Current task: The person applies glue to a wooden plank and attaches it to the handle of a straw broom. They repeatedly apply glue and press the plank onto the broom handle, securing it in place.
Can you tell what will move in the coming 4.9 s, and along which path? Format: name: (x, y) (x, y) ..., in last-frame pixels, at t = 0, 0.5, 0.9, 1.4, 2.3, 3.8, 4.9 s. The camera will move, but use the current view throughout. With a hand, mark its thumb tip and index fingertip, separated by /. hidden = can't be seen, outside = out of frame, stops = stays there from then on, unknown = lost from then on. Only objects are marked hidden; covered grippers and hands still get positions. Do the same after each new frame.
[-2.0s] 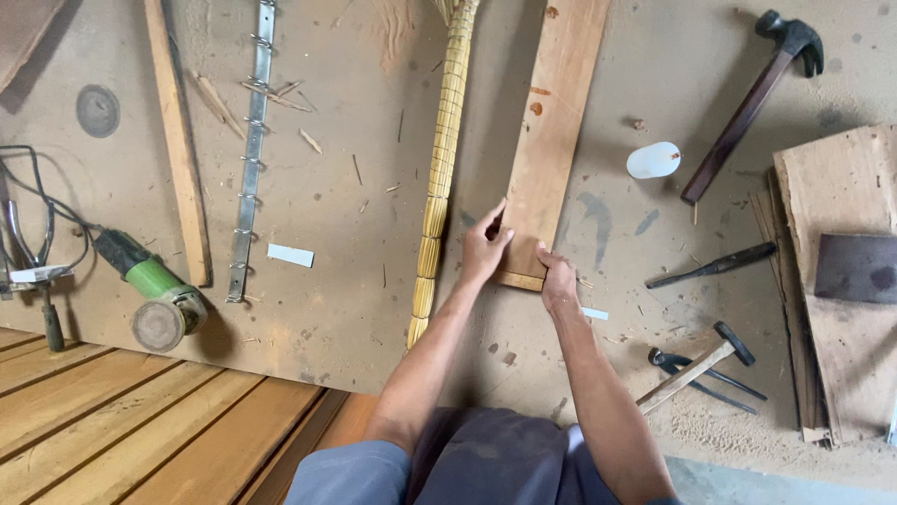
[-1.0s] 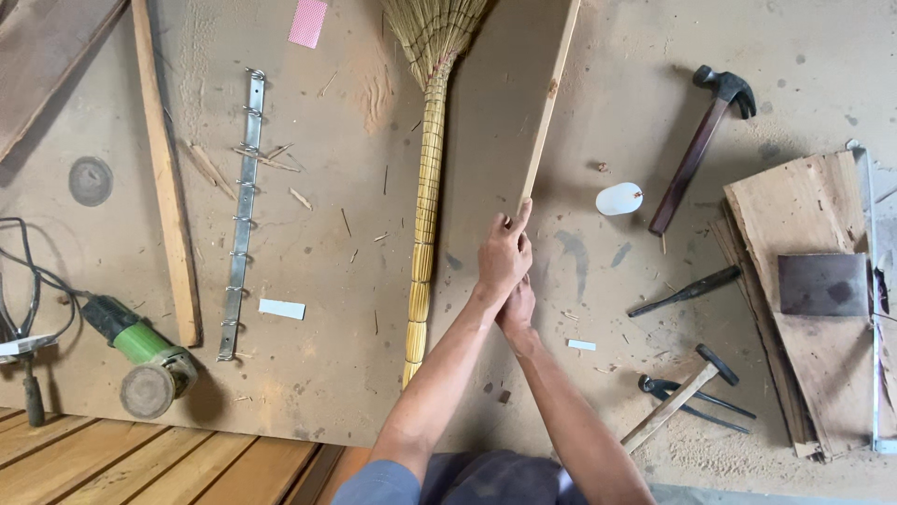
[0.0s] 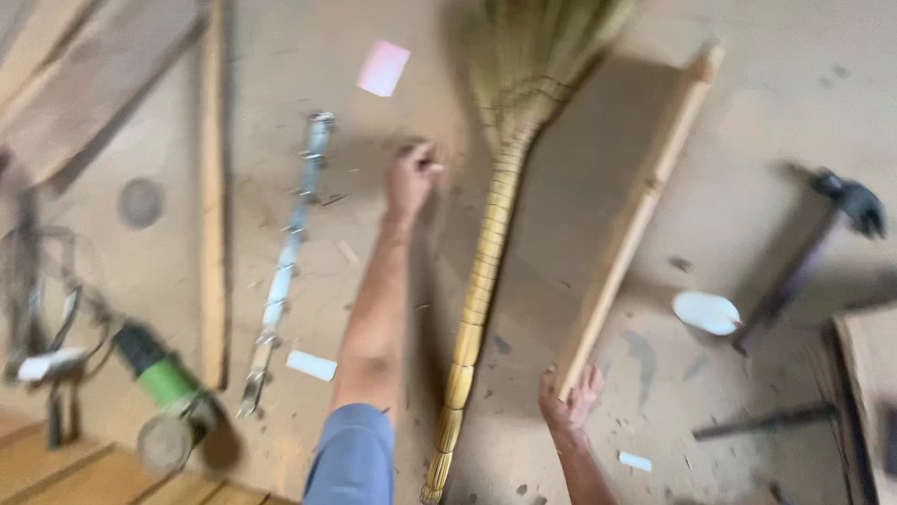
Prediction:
light wooden plank: (641, 217) (622, 224) (622, 217) (624, 215) (622, 202) (638, 202) (643, 199)
white plastic glue bottle: (706, 311) (706, 311) (706, 311) (706, 311) (706, 311) (680, 256) (679, 258)
left hand: (439, 166)/(430, 141) (432, 148)/(422, 144) (624, 211)/(619, 211) (633, 219)/(622, 211) (609, 272)/(592, 253) (611, 280)/(610, 238) (612, 281)/(610, 238)
right hand: (555, 367)/(572, 357) (548, 370)/(575, 346) (546, 368)/(575, 343) (543, 369)/(572, 343) (539, 377)/(571, 339) (667, 280)/(697, 241) (662, 277)/(686, 243)

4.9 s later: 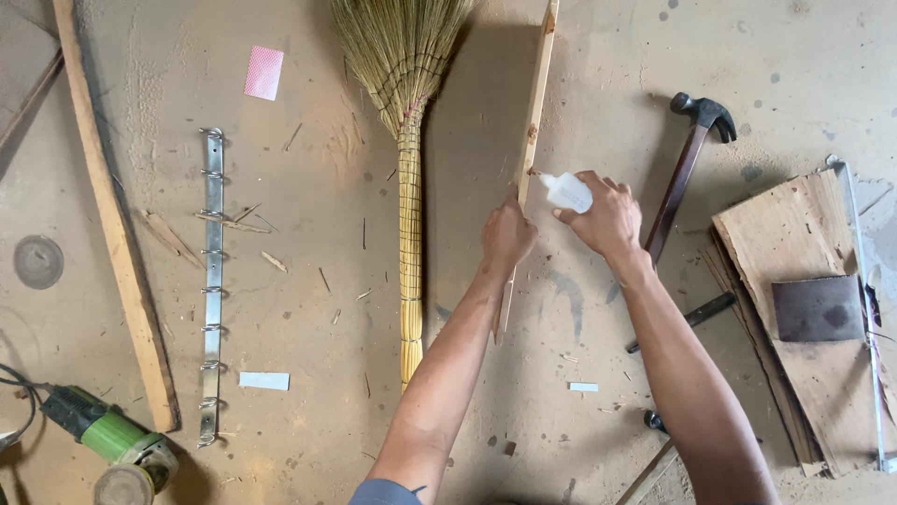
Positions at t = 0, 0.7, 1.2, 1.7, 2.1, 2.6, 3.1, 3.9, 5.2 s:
light wooden plank: (528, 147) (521, 155) (519, 161) (518, 162) (518, 164) (515, 166) (515, 165) (513, 166) (538, 130)
white plastic glue bottle: (569, 192) (558, 259) (563, 278) (571, 274) (542, 269) (541, 266) (540, 262) (542, 266) (579, 280)
left hand: (520, 227)/(511, 189) (505, 290)/(492, 270) (500, 306)/(488, 279) (502, 305)/(492, 285) (501, 309)/(495, 277) (504, 310)/(495, 279) (503, 308)/(495, 276) (496, 304)/(487, 276) (431, 216)/(433, 205)
right hand: (561, 213)/(574, 179) (538, 270)/(571, 250) (543, 285)/(575, 267) (544, 282)/(598, 255) (531, 284)/(551, 253) (529, 282)/(548, 250) (530, 281)/(547, 247) (525, 281)/(551, 253) (507, 286)/(524, 270)

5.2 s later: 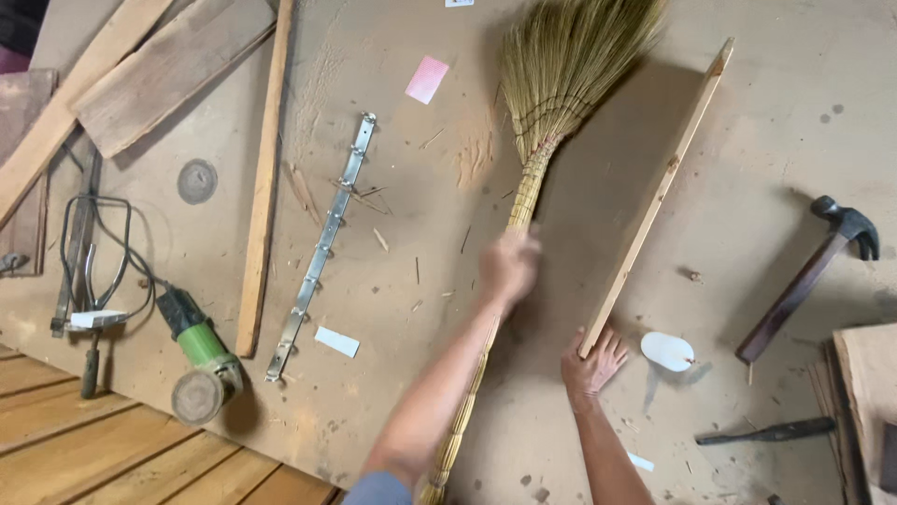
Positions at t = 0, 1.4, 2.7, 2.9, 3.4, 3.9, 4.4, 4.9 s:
light wooden plank: (660, 194) (631, 221) (628, 213) (641, 201) (639, 209) (628, 216) (623, 214) (624, 207)
left hand: (537, 244)/(541, 234) (546, 268)/(547, 272) (576, 262)/(572, 280) (489, 209)/(484, 205) (459, 155)/(457, 151) (496, 246)/(498, 248) (595, 296)/(584, 298) (597, 296)/(583, 290)
right hand: (582, 334)/(604, 324) (573, 330)/(597, 318) (573, 337)/(594, 316) (574, 340)/(597, 317) (579, 334)/(595, 321) (573, 337)/(594, 316) (572, 338)/(589, 316) (564, 341)/(589, 316)

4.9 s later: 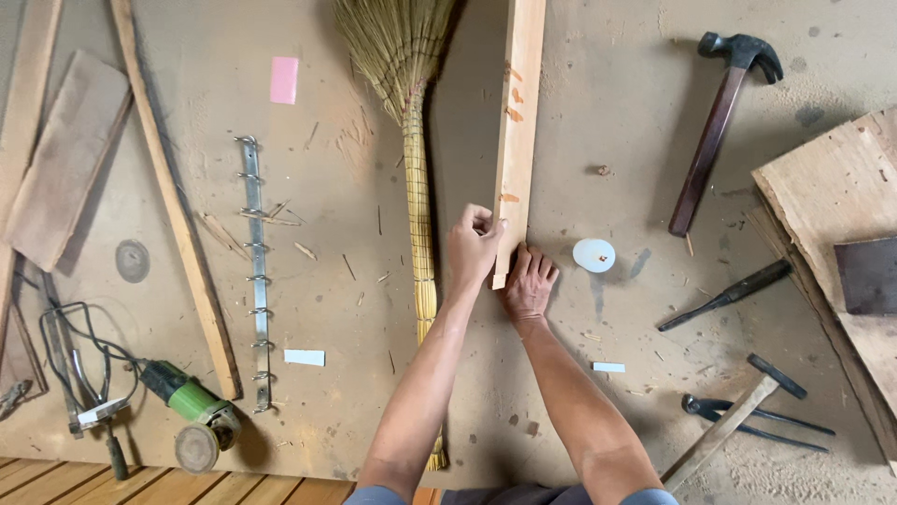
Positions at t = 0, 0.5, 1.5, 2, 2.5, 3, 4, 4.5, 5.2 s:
light wooden plank: (517, 126) (520, 120) (520, 124) (523, 118) (526, 117) (526, 114) (503, 139) (489, 247) (468, 412)
white plastic glue bottle: (593, 255) (593, 255) (552, 240) (552, 238) (549, 241) (547, 239) (610, 266) (616, 275) (616, 275)
left hand: (505, 226)/(490, 225) (505, 242)/(499, 243) (512, 262)/(505, 249) (518, 266)/(516, 253) (521, 263)/(515, 246) (522, 265)/(515, 245) (503, 266)/(495, 249) (487, 361)/(480, 334) outside
right hand: (511, 278)/(523, 245) (512, 273)/(524, 248) (547, 259)/(568, 229) (553, 256)/(566, 220) (547, 257)/(566, 225) (551, 259)/(567, 226) (587, 274)/(648, 247) (553, 363)/(543, 352) (523, 358)/(501, 367)

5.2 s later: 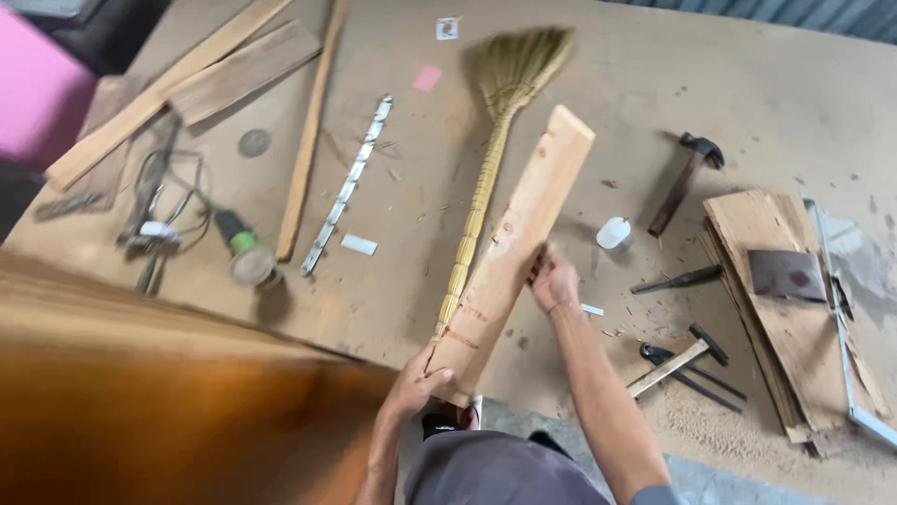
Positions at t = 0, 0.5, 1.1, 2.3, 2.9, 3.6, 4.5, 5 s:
light wooden plank: (513, 248) (554, 294) (502, 446) (525, 204) (539, 186) (558, 154) (551, 168) (549, 162)
white plastic glue bottle: (612, 233) (612, 233) (612, 233) (612, 233) (612, 233) (612, 233) (625, 253) (639, 272)
left hand: (451, 371)/(454, 344) (443, 497)/(442, 464) outside (500, 303)/(489, 295) (524, 277)/(509, 270) (524, 254)/(522, 219) (545, 266)/(522, 231) (527, 239)/(518, 220)
right hand: (551, 243)/(535, 245) (646, 299)/(540, 283) (572, 409)/(532, 390) (611, 315)/(597, 307) (546, 283)/(551, 291) (536, 264)/(531, 261) (652, 255)/(633, 262) unknown

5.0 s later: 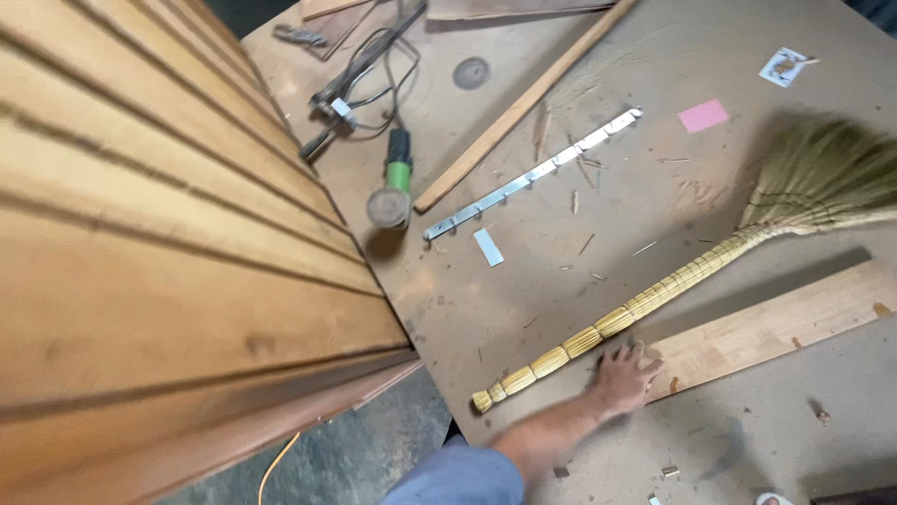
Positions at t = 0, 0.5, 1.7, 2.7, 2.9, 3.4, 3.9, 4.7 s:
green and black angle grinder: (397, 178) (395, 199) (458, 189) (533, 272) (575, 306) (538, 297) (517, 261) (519, 257)
left hand: (657, 389)/(665, 360) (410, 173)/(393, 175) (459, 144)/(453, 157) (553, 238)/(531, 240) (584, 266)/(566, 276) (559, 265)/(531, 271) (554, 255)/(531, 240) (566, 234)/(537, 216)

